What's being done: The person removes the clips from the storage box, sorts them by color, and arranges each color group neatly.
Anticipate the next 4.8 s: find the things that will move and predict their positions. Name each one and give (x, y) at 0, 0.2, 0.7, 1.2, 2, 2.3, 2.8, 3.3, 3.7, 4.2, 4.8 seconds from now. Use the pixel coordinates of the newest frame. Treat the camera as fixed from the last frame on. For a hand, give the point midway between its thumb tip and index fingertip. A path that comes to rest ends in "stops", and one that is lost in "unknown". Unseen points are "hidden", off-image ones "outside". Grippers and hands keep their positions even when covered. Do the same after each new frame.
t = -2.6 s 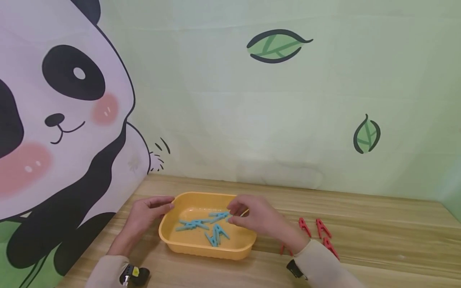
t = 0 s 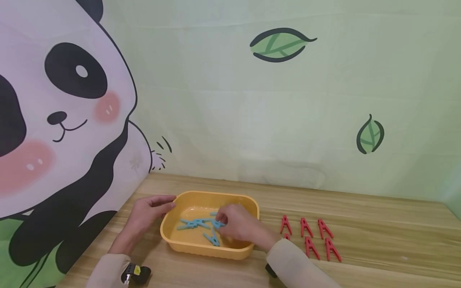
blue clothespin: (218, 224) (217, 220) (229, 218) (250, 217) (279, 230) (286, 241) (291, 262) (292, 267) stops
right hand: (217, 220) (217, 218) (227, 214) (245, 213) (269, 225) (275, 235) (279, 255) (283, 260) (284, 262) (285, 258) (284, 258)

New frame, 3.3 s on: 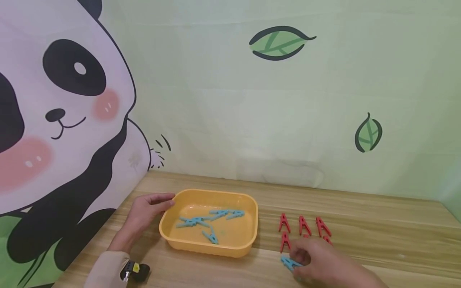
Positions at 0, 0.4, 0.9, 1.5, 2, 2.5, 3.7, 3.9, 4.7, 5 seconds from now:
blue clothespin: (212, 237) (212, 237) (212, 237) (212, 237) (212, 237) (212, 237) (213, 239) (213, 239) (213, 224) (216, 220)
right hand: (282, 258) (283, 259) (284, 256) (282, 256) (281, 246) (248, 224) (206, 225) (207, 226) (210, 220) (214, 216)

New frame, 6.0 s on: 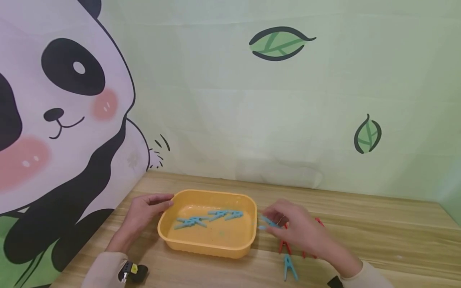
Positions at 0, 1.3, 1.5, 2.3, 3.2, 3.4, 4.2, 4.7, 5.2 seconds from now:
blue clothespin: (269, 224) (308, 262) (310, 270) (311, 274) (313, 274) (313, 276) (314, 272) (314, 271) (312, 276)
right hand: (258, 216) (294, 254) (296, 261) (296, 265) (298, 259) (301, 256) (299, 255) (300, 255) (302, 250)

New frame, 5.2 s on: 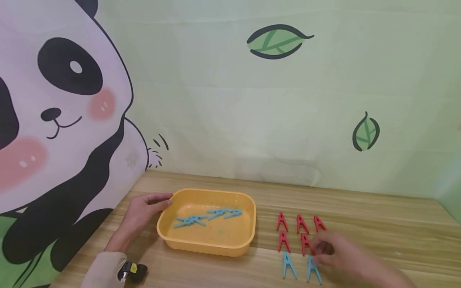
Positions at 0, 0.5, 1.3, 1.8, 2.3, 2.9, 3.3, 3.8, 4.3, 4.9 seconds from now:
blue clothespin: (233, 213) (233, 213) (233, 213) (233, 213) (229, 213) (229, 215) (231, 211) (240, 215) (255, 223) (279, 236)
right hand: (301, 248) (285, 235) (231, 208) (224, 208) (224, 208) (226, 210) (227, 207) (235, 210) (247, 217) (267, 230)

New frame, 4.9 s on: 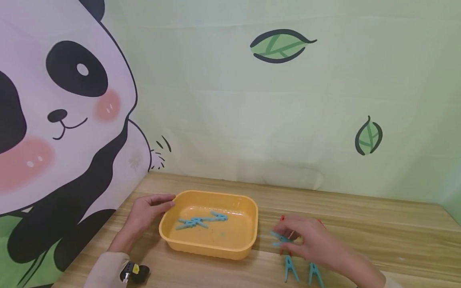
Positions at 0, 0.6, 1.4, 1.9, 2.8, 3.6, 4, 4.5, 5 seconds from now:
blue clothespin: (281, 239) (306, 251) (325, 267) (336, 276) (333, 278) (335, 276) stops
right hand: (269, 233) (291, 244) (309, 259) (318, 270) (320, 262) (321, 260) (320, 259) (320, 258) (318, 248)

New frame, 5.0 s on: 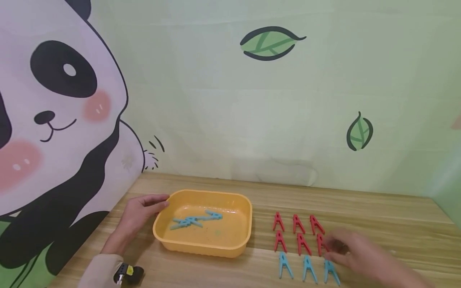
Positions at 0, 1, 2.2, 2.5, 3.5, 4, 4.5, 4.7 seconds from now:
blue clothespin: (214, 215) (214, 215) (215, 213) (227, 203) (276, 263) hidden hidden hidden
right hand: (311, 244) (228, 209) (215, 207) (224, 200) (266, 259) (274, 285) (275, 277) (274, 279)

